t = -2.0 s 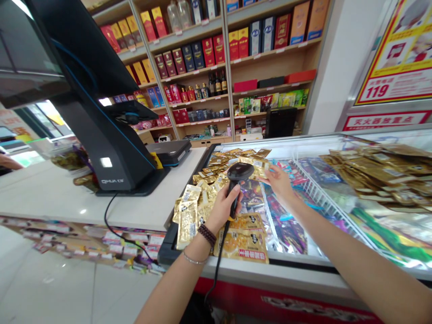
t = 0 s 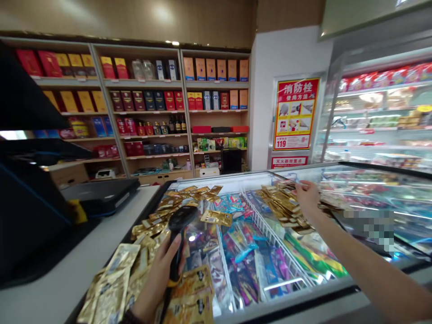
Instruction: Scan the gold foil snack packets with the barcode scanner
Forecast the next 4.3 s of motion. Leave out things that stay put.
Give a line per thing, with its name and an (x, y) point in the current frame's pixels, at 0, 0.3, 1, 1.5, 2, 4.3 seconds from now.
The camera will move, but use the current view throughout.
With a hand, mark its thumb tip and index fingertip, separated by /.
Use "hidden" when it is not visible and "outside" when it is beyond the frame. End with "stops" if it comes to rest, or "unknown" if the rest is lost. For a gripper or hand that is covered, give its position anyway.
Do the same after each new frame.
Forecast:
black handheld barcode scanner: (180, 227) (178, 228) (184, 229) (185, 228) (185, 228) (167, 223)
gold foil snack packet: (217, 218) (217, 218) (217, 205) (218, 203) (218, 203) hidden
left hand: (185, 233)/(184, 245) (183, 233)/(182, 244) (187, 236)/(190, 240) (186, 236)/(192, 239) (186, 237)/(190, 242) (170, 228)/(174, 236)

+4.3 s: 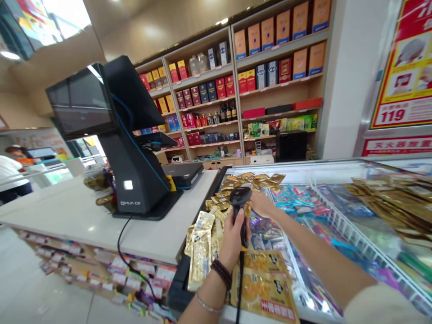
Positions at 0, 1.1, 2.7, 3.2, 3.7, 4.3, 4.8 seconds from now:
black handheld barcode scanner: (240, 202) (256, 208) (251, 208) (249, 207) (241, 202) (250, 204) (252, 206)
left hand: (245, 207)/(245, 215) (262, 216)/(257, 226) (258, 213)/(256, 226) (259, 213)/(253, 227) (248, 208)/(248, 221) (256, 212)/(255, 223) (259, 213)/(255, 224)

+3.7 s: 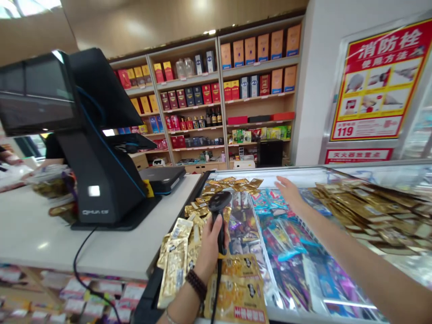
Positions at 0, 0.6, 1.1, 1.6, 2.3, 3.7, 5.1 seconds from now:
black handheld barcode scanner: (219, 207) (227, 208) (229, 210) (233, 212) (235, 213) (233, 211) (229, 209)
gold foil snack packet: hidden (256, 204) (258, 208) (264, 196) (262, 197) (353, 176) hidden
gold foil snack packet: (254, 184) (254, 184) (254, 184) (254, 184) (254, 184) (254, 184) (259, 213)
left hand: (224, 212)/(224, 225) (231, 216)/(231, 228) (234, 217)/(232, 228) (237, 221)/(236, 229) (239, 221)/(235, 230) (241, 219)/(236, 230) (235, 216)/(234, 228)
right hand: (273, 180)/(272, 178) (261, 217)/(256, 214) (263, 216)/(258, 206) (266, 198)/(271, 196) (262, 197)/(269, 194) (367, 178)/(368, 172) (262, 209)/(266, 208)

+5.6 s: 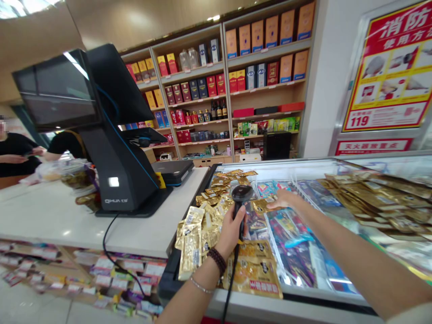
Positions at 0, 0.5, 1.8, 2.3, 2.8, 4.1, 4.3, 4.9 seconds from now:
gold foil snack packet: (267, 199) (268, 194) (269, 187) hidden hidden hidden hidden hidden

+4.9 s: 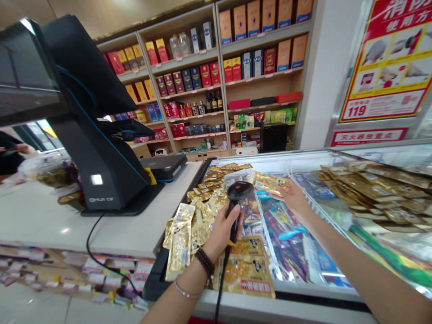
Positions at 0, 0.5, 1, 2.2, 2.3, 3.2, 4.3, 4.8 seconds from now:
black handheld barcode scanner: (238, 197) (239, 198) (239, 199) (223, 193) (223, 193) (226, 193) (233, 195) (239, 197)
gold foil snack packet: hidden hidden hidden (239, 164) (239, 164) hidden (261, 197) (267, 181)
left hand: (242, 204)/(240, 214) (244, 205)/(241, 215) (243, 205)/(241, 215) (229, 196)/(230, 207) (229, 196)/(231, 208) (231, 195)/(233, 208) (239, 202)/(236, 213) (244, 204)/(240, 215)
right hand: (272, 185)/(278, 181) (275, 185)/(280, 180) (276, 184)/(281, 180) (293, 161)/(297, 160) (274, 163)/(277, 158) unknown

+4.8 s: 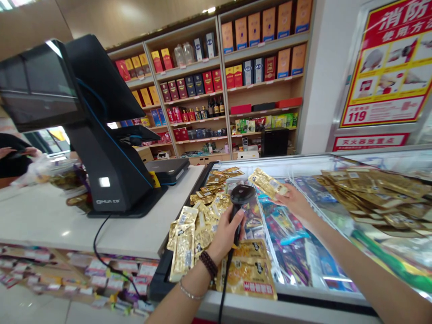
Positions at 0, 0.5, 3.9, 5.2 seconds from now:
gold foil snack packet: (268, 184) (264, 190) (271, 185) (285, 178)
right hand: (271, 193)/(274, 188) (269, 193)/(273, 192) (278, 185)/(282, 186) (289, 182)/(295, 187)

